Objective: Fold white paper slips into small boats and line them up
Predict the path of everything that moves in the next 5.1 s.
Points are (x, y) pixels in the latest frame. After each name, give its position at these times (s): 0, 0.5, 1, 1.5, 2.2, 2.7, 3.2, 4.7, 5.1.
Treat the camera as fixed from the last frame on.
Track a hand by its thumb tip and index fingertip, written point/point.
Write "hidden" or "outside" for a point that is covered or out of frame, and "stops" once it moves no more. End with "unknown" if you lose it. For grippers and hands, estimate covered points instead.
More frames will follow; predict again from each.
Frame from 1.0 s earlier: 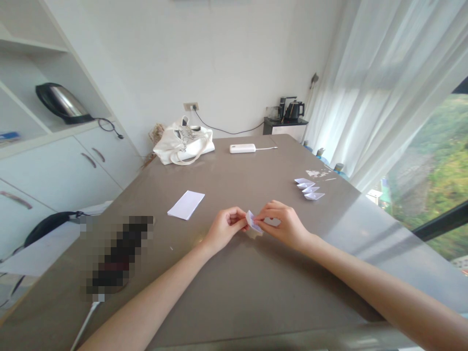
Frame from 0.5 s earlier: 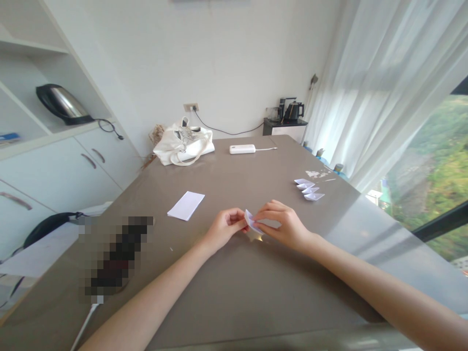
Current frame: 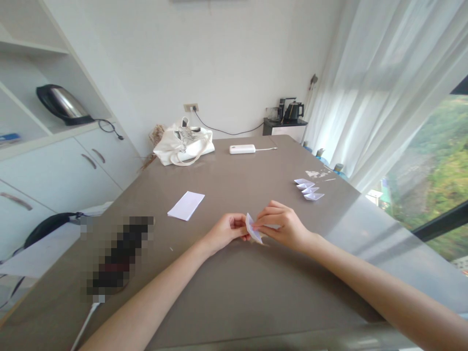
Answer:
white paper boat: (253, 229) (253, 251) (254, 235) (254, 234) (250, 254) (254, 218) (250, 215) (253, 225) (254, 226)
left hand: (256, 229)/(254, 231) (256, 254)/(252, 253) (256, 235)/(254, 237) (256, 235)/(255, 237) (255, 257)/(249, 255) (243, 210)/(250, 219) (243, 211)/(250, 218) (255, 224)/(256, 228) (255, 223)/(256, 230)
right hand: (256, 228)/(253, 229) (256, 234)/(253, 236) (258, 231)/(254, 229) (254, 236)/(252, 233) (256, 236)/(254, 239) (264, 210)/(263, 212) (261, 213)/(258, 214) (255, 228)/(249, 225) (257, 226)/(252, 230)

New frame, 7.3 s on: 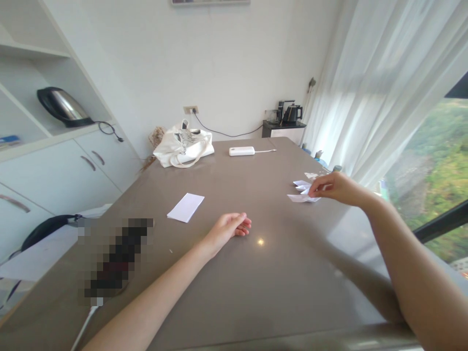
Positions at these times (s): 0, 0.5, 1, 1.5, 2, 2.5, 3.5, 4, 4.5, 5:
white paper boat: (301, 198) (319, 203) (318, 203) (319, 204) (322, 204) (323, 205) (319, 205) stops
left hand: (248, 213)/(251, 224) (250, 214)/(252, 225) (250, 214)/(252, 224) (250, 214)/(252, 224) (251, 214)/(252, 224) (251, 215)/(253, 223) (240, 211)/(239, 217) (195, 210)/(182, 205) (193, 211)/(184, 207) (193, 211)/(190, 212)
right hand: (310, 194)/(310, 196) (329, 203)/(329, 204) (327, 206)/(324, 203) (331, 208)/(330, 207) (331, 209)/(331, 206) (325, 202)/(325, 202) (323, 193)/(331, 199) (302, 183)/(308, 189) (273, 209)/(278, 212) (274, 209)/(279, 213)

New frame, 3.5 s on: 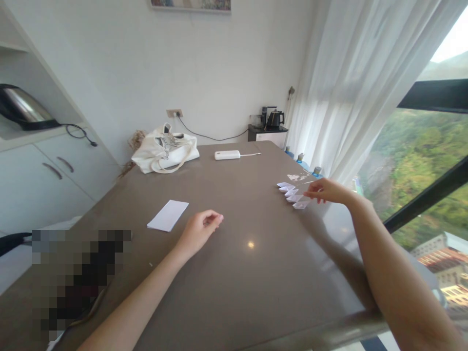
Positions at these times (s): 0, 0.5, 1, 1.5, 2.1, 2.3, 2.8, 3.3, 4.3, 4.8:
white paper slip: (168, 214) (168, 214) (167, 215) (169, 214) (167, 216) (166, 217) (165, 218) (164, 218) (220, 249) (231, 221)
left hand: (224, 217)/(223, 222) (177, 218)/(163, 214) (175, 219)/(165, 216) (175, 219)/(172, 220) (167, 232)/(171, 219) (154, 237)/(167, 220) (157, 233)/(166, 223) (158, 217)/(163, 219) (222, 220)/(224, 226) (225, 223)/(222, 222)
right hand: (302, 194)/(310, 199) (283, 186)/(289, 191) (257, 212)/(261, 215) (258, 212)/(263, 216) (258, 213)/(263, 216) (258, 214)/(262, 216) (257, 214)/(262, 217) (258, 214)/(262, 217) (234, 237)/(233, 236) (242, 218)/(244, 216)

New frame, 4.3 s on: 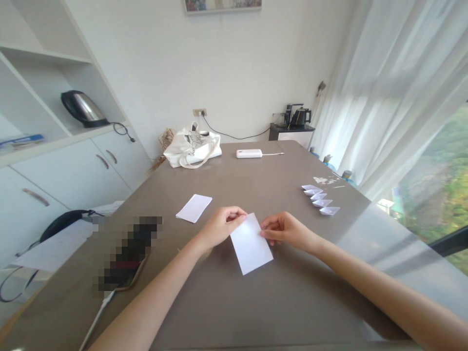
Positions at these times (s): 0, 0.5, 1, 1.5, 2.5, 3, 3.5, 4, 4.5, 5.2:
white paper slip: (251, 244) (260, 219) (259, 225) (255, 233) (256, 234) (256, 234) (261, 241) (257, 232) (256, 239) (263, 233)
left hand: (250, 216)/(250, 222) (250, 220)/(247, 219) (245, 216)/(249, 216) (253, 222)/(251, 226) (255, 225)/(254, 226) (255, 226)/(254, 226) (262, 228)/(259, 231) (255, 223)/(253, 225) (257, 225)/(257, 229) (243, 216)/(243, 223)
right hand: (261, 234)/(259, 234) (269, 217)/(269, 216) (270, 217)/(268, 218) (267, 223)/(261, 226) (262, 226)/(260, 228) (261, 225)/(260, 228) (264, 229)/(261, 232) (269, 220)/(269, 225) (268, 226)/(267, 230) (274, 223)/(274, 225)

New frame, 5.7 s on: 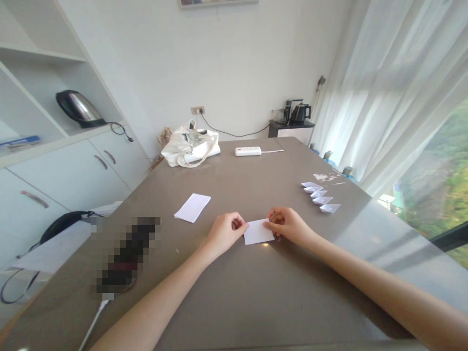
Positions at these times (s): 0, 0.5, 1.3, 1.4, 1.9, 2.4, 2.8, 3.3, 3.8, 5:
white paper slip: (259, 231) (264, 228) (261, 232) (261, 232) (262, 229) (263, 228) (262, 227) (263, 222) (262, 248) (261, 236)
left hand: (249, 224)/(246, 229) (253, 223)/(258, 221) (258, 222)/(254, 224) (258, 222)/(254, 223) (259, 221)/(258, 227) (259, 220)/(257, 231) (261, 223)/(259, 237) (262, 224)/(262, 233) (257, 239)/(254, 246) (260, 227)/(257, 236)
right hand: (263, 225)/(267, 224) (265, 216)/(262, 215) (263, 219)/(262, 225) (263, 219)/(262, 225) (262, 219)/(262, 222) (262, 219)/(264, 223) (263, 217)/(265, 222) (266, 212)/(267, 217) (267, 238)/(263, 241) (264, 227)/(263, 233)

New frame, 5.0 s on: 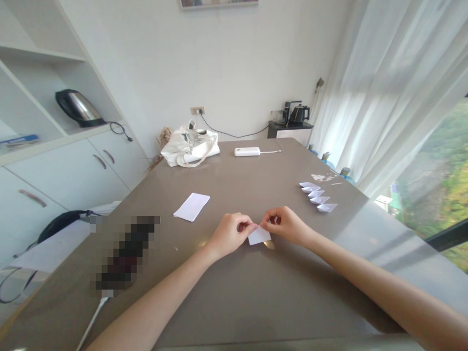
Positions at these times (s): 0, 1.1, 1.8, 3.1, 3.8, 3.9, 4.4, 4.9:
white paper slip: (259, 235) (260, 225) (258, 230) (263, 236) stops
left hand: (258, 225)/(255, 234) (261, 227)/(259, 235) (251, 217)/(247, 220) (263, 228)/(259, 235) (264, 230)/(258, 238) (263, 230)/(258, 238) (265, 230)/(257, 240) (261, 228)/(255, 240)
right hand: (262, 226)/(261, 231) (262, 225)/(255, 220) (258, 220)/(260, 230) stops

